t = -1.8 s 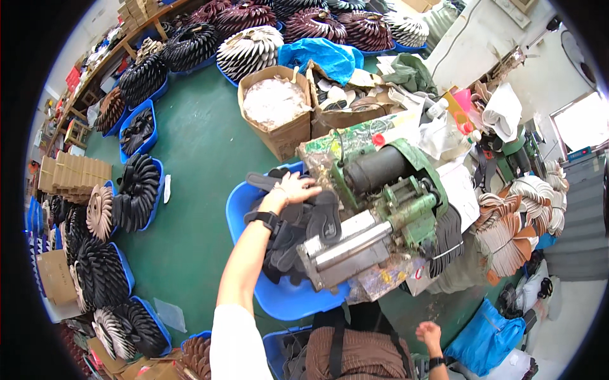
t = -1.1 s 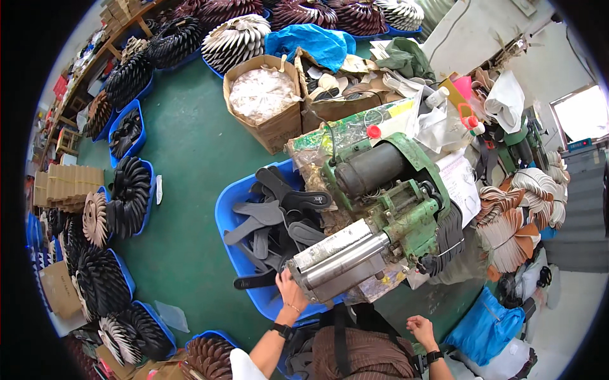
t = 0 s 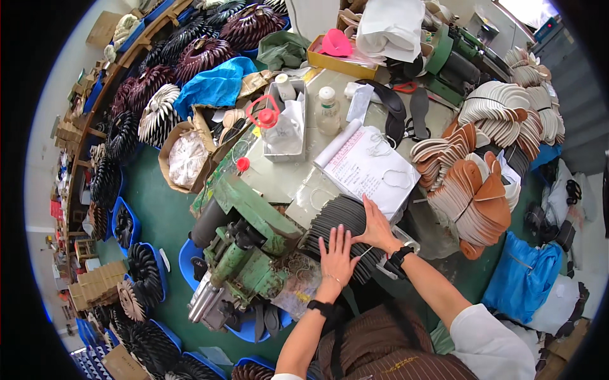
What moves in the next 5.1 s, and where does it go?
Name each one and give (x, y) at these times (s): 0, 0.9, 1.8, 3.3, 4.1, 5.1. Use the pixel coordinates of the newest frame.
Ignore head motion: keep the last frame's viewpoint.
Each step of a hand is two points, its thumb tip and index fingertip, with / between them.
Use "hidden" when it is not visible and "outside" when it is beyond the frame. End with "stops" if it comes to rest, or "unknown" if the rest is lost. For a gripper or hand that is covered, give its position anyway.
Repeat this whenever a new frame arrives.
stack of black insoles: (347, 218) (423, 180) (224, 347) stops
left hand: (358, 260)/(349, 236) (350, 259)/(344, 237) (246, 367)/(214, 353) (228, 360)/(209, 348) (236, 359)/(213, 345) (234, 359)/(225, 343)
right hand: (352, 241)/(368, 194) (413, 190)/(458, 177) (245, 370)/(236, 344) (243, 314)/(245, 312) (246, 354)/(242, 341) (237, 367)/(230, 341)

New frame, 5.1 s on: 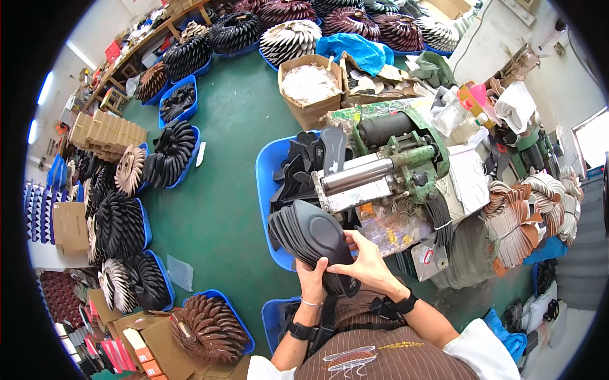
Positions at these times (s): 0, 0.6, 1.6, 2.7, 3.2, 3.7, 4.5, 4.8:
stack of black insoles: (312, 239) (303, 246) (312, 242) (324, 247) (328, 244) (321, 242) (326, 243) (333, 246)
left hand: (329, 258)/(309, 239) (317, 262)/(309, 242) (341, 255)/(321, 239) (345, 263)/(333, 243) (341, 259)/(335, 242) (339, 255)/(334, 240) (340, 253)/(341, 241) (336, 251)/(341, 242)
right hand: (331, 267)/(343, 232) (374, 249)/(379, 222) (352, 252)/(356, 237) (376, 214)/(380, 209) (360, 226)/(360, 226) (356, 240)/(361, 244) (358, 239)/(358, 237) (368, 218)/(370, 216)

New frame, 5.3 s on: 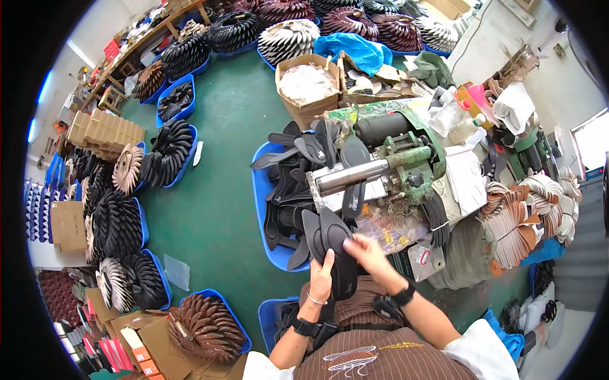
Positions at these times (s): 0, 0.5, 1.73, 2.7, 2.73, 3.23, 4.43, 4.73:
tied bundle of black insoles: (437, 218) (437, 218) (437, 218) (414, 203) (418, 200) (366, 212) (313, 240) (306, 243)
black insole: hidden hidden hidden hidden hidden hidden (379, 240) (400, 248)
left hand: (330, 251)/(334, 242) (336, 247)/(336, 236) (298, 192)/(299, 180) (429, 260)/(428, 220) (434, 252)/(431, 219) (375, 233)/(388, 219) (353, 259)/(342, 244) (339, 259)/(329, 244)
right hand: (351, 236)/(351, 234) (350, 245)/(347, 247) (421, 278)/(432, 271) (424, 247)/(456, 215) (427, 252)/(458, 216) (420, 255)/(421, 233) (361, 247)/(368, 231) (377, 243)/(376, 240)

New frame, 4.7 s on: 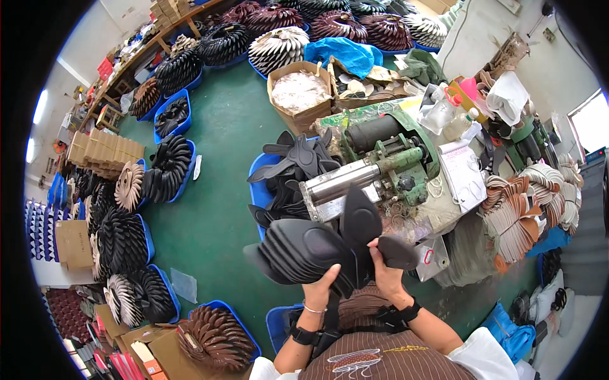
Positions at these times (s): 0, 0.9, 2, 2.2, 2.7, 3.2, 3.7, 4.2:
tied bundle of black insoles: (303, 252) (311, 247) (310, 249) (312, 254) (321, 254) (315, 249) (309, 252) (309, 251)
black insole: hidden hidden (334, 250) (365, 224) hidden hidden hidden hidden
left hand: (335, 267)/(325, 252) (333, 267)/(326, 251) (337, 271)/(331, 252) (336, 272)/(332, 255) (335, 270)/(331, 253) (338, 268)/(331, 252) (333, 257)/(326, 248) (332, 254)/(327, 246)
right hand: (372, 249)/(371, 246) (337, 254)/(340, 239) (349, 242)/(347, 242) (368, 220)/(367, 219) (353, 231)/(352, 229) (346, 244)/(349, 245) (362, 235)/(366, 231) (363, 236)/(366, 232)

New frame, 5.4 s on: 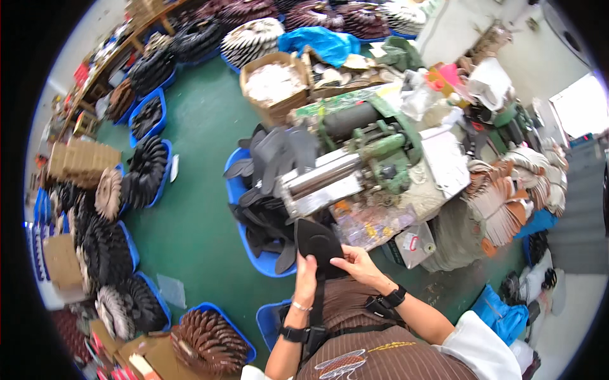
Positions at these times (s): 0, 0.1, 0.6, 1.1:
black insole: (320, 247) (368, 225) (459, 135) (459, 135)
left hand: (307, 256)/(305, 242) (304, 260)/(295, 244) (292, 302)/(277, 294) (308, 331)/(293, 324)
right hand: (335, 258)/(330, 251) (369, 242)/(367, 235) (458, 168)/(454, 169) (351, 207)/(354, 196)

